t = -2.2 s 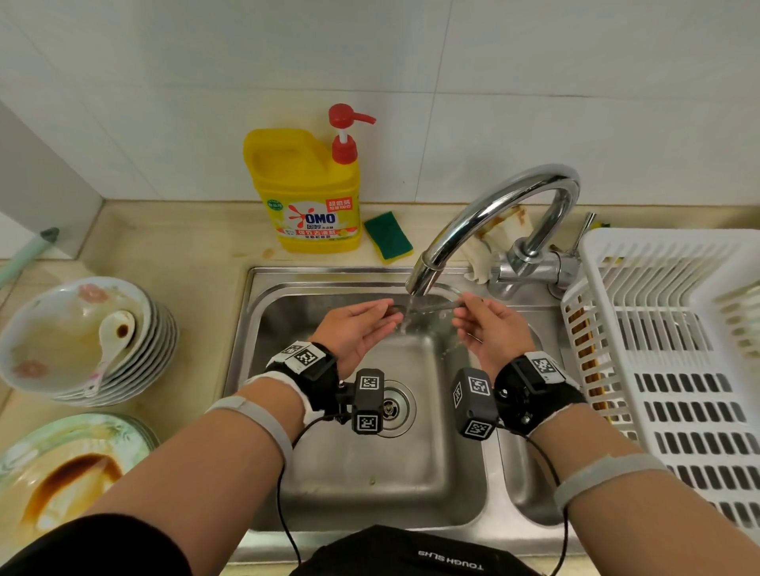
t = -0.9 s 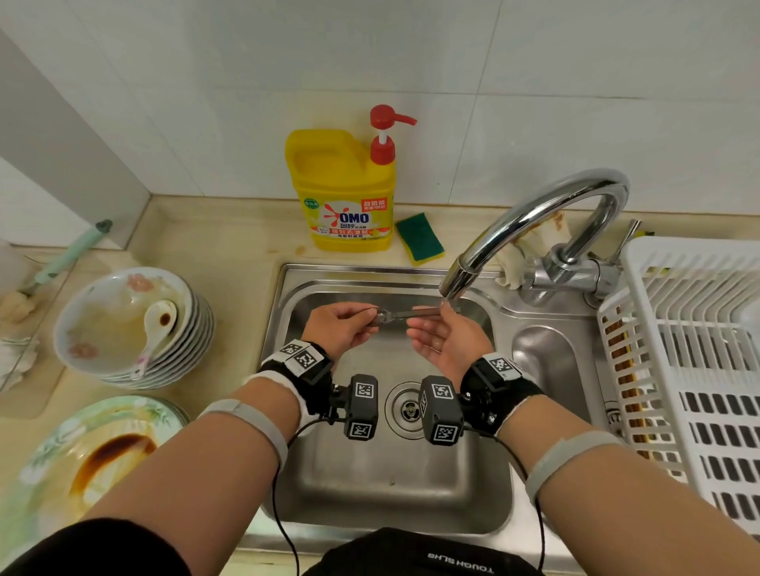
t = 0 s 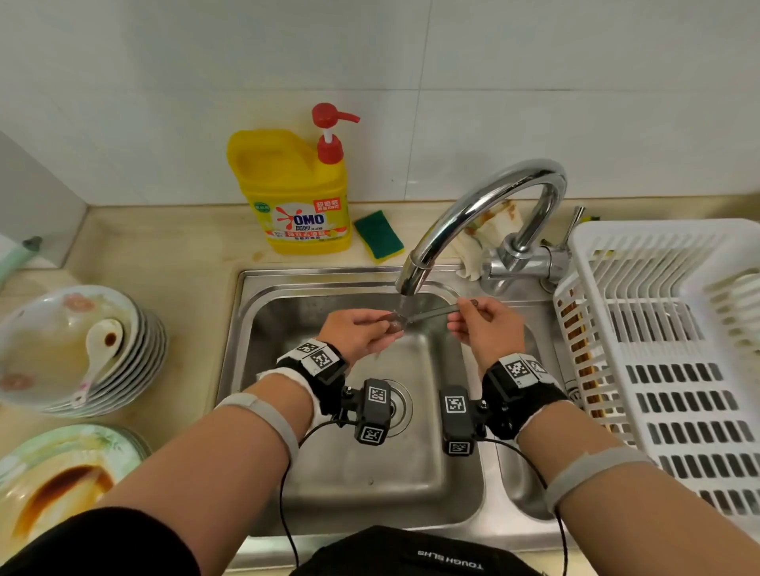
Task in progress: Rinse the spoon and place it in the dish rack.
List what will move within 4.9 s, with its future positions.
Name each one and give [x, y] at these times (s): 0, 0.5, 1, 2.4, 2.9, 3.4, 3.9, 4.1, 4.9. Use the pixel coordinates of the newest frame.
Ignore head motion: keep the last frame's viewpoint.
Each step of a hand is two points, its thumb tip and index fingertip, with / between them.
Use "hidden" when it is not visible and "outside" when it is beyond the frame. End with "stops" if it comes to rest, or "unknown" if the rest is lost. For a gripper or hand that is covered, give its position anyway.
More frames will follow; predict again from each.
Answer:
slim metal utensil: [430, 314] [363, 315] [391, 331] [665, 466] [645, 479] [645, 477] [645, 477] hidden hidden
left hand: [385, 330]/[393, 320] [321, 308]/[327, 310] [348, 316]/[355, 308] [548, 409]/[551, 400] [535, 433]/[553, 434] [533, 423]/[552, 428] [351, 429]/[353, 419] [191, 429]/[202, 415] outside
right hand: [462, 300]/[458, 307] [399, 307]/[388, 312] [423, 345]/[409, 336] [653, 441]/[653, 435] [625, 455]/[632, 460] [658, 422]/[669, 430] [447, 419]/[447, 421] [278, 420]/[283, 421] [71, 391]/[65, 396]

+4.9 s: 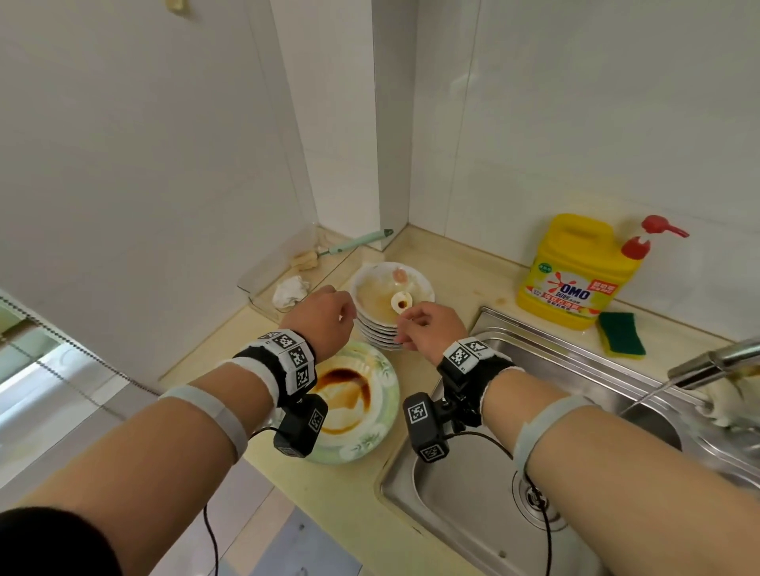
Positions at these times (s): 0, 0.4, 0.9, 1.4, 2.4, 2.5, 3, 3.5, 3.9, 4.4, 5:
white ceramic soup spoon: [403, 305] [460, 302] [622, 408] [636, 431] [621, 424] [621, 424] [630, 427] [628, 420] [629, 420] [627, 421] [582, 395]
left hand: [346, 312]/[353, 317] [409, 287]/[421, 294] [564, 382]/[563, 372] [590, 411]/[585, 397] [599, 422]/[595, 411] [603, 420]/[591, 408] [604, 409]/[603, 409] [604, 398]/[602, 399] [614, 398]/[598, 397] [620, 400]/[598, 398] [569, 376]/[566, 377]
right hand: [399, 323]/[398, 323] [494, 326]/[485, 319] [685, 443]/[671, 426] [693, 457]/[684, 444] [674, 428]/[665, 421] [673, 426]/[663, 421] [683, 428]/[672, 425] [680, 424]/[670, 418] [682, 425]/[669, 419] [660, 424]/[663, 428] [633, 397]/[619, 400]

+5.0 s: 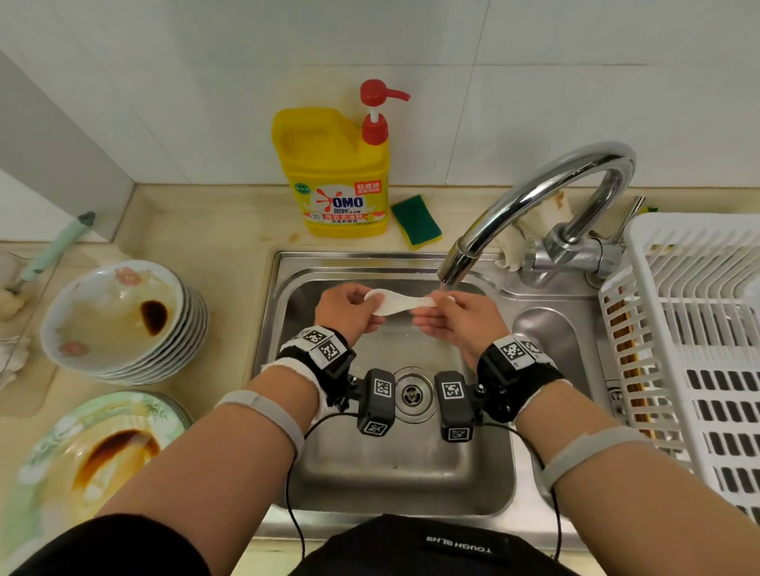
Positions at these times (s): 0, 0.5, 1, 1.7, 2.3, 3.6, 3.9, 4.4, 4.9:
white ceramic soup spoon: [401, 303] [405, 300] [417, 304] [457, 304] [451, 300] [407, 294] [410, 293] [457, 294] [458, 301]
left hand: [378, 295]/[376, 299] [379, 298]/[378, 297] [384, 304]/[394, 302] [428, 316]/[439, 302] [425, 292]/[431, 290] [375, 280]/[384, 274] [370, 279]/[384, 278] [427, 291]/[432, 286] [420, 288]/[432, 288]
right hand: [433, 293]/[423, 302] [429, 294]/[425, 294] [443, 293]/[432, 293] [490, 289]/[471, 292] [484, 301]/[467, 297] [430, 294]/[430, 304] [448, 287]/[432, 294] [486, 282]/[474, 286] [495, 289]/[478, 294]

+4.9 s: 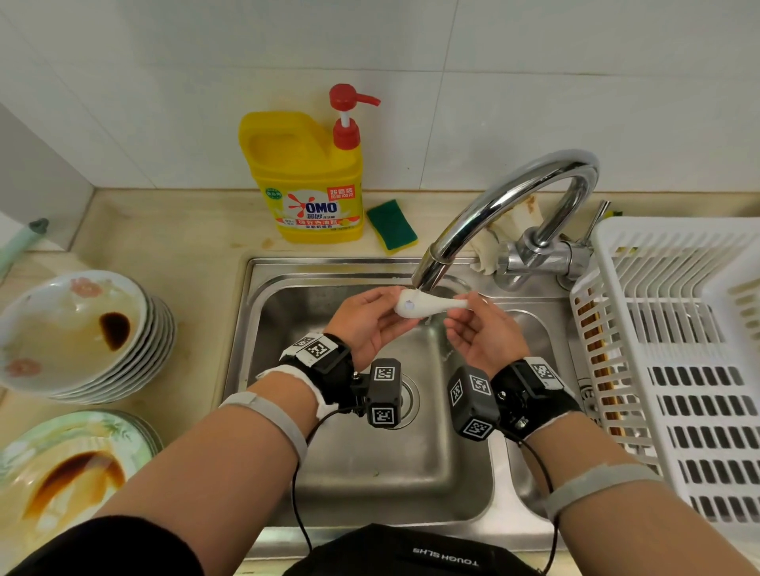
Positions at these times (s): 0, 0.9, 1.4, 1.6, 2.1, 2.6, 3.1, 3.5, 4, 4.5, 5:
white ceramic soup spoon: [433, 305] [423, 309] [391, 314] [381, 313] [390, 309] [426, 354] [683, 364] [720, 429] [683, 457] stops
left hand: [396, 293]/[408, 293] [396, 309]/[402, 306] [363, 314]/[369, 308] [354, 309]/[357, 307] [381, 308]/[379, 293] [406, 326]/[407, 309] [510, 377]/[515, 387] [580, 398]/[571, 405] [567, 423]/[573, 427] [579, 406]/[586, 414] [471, 442]/[471, 438]
right hand: [470, 293]/[454, 298] [440, 303]/[439, 303] [400, 313]/[413, 316] [415, 311]/[402, 312] [414, 325]/[403, 321] [426, 362]/[427, 364] [677, 381]/[693, 389] [721, 450]/[745, 455] [685, 467]/[691, 470] [707, 441]/[707, 443] [615, 395]/[605, 402]

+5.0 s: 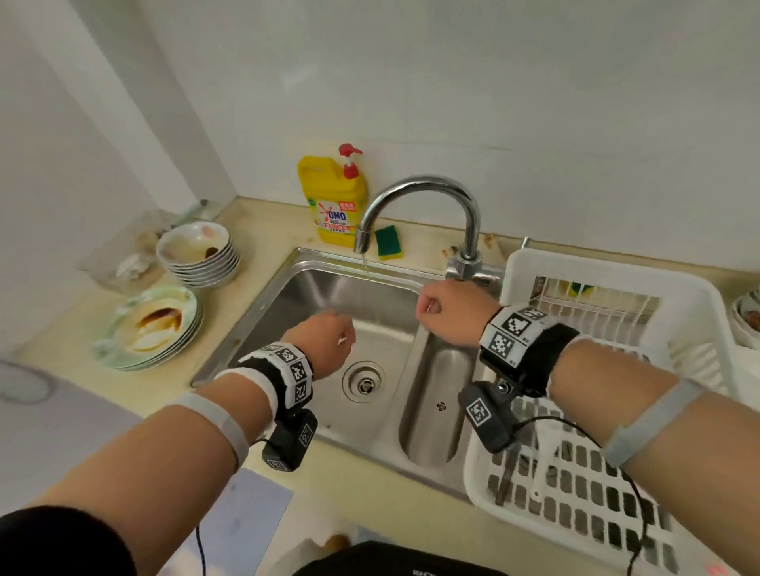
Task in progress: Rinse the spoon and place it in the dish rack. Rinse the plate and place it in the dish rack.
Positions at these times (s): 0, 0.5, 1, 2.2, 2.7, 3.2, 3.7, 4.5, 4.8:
green-rimmed floral plate: [148, 325] [148, 325] [161, 328] [286, 289] [298, 277] [322, 271] [343, 283] [347, 297] [348, 296]
left hand: [346, 340]/[351, 344] [144, 350]/[149, 336] [100, 335]/[100, 331] [242, 302]/[248, 299] [254, 272]/[263, 261] [280, 265]/[290, 253] [305, 273]/[308, 274] [315, 282]/[317, 280] [317, 279]/[316, 280]
right hand: [422, 313]/[420, 321] [209, 337]/[213, 339] [176, 322]/[192, 315] [315, 305]/[322, 301] [354, 318]/[353, 322] [373, 328]/[373, 332] [375, 293]/[380, 290] [368, 271]/[373, 296] [372, 294]/[372, 297]

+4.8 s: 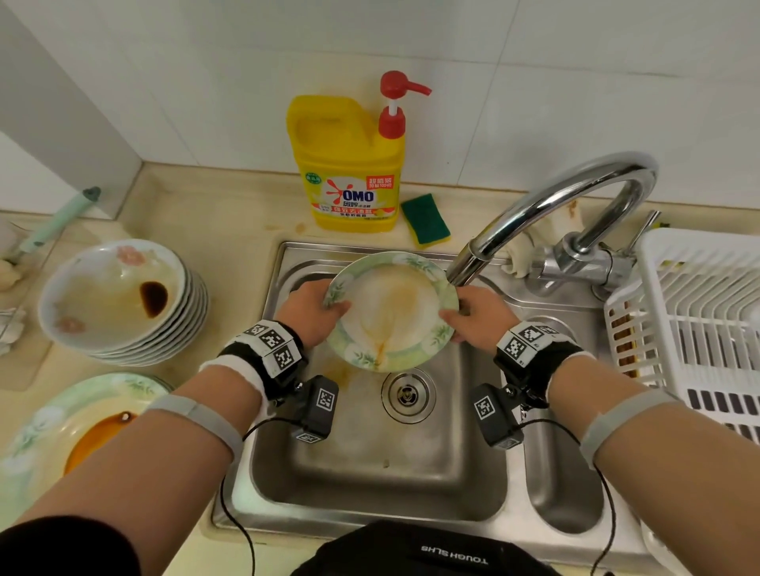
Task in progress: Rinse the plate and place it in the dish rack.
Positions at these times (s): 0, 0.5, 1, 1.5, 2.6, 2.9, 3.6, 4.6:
green-rimmed floral plate: [391, 311] [390, 316] [389, 324] [381, 325] [403, 323] [394, 313] [396, 321] [393, 330]
left hand: [350, 302]/[348, 303] [350, 296]/[347, 299] [353, 295]/[346, 304] [348, 294]/[344, 303] [358, 328]/[359, 327] [355, 328]/[357, 326] [352, 322]/[354, 324] [356, 307]/[358, 313]
right hand: [439, 312]/[436, 314] [437, 313]/[436, 311] [438, 316]/[431, 308] [430, 306]/[425, 301] [441, 304]/[440, 318] [439, 311]/[432, 311] [435, 301]/[442, 318] [431, 307]/[438, 316]

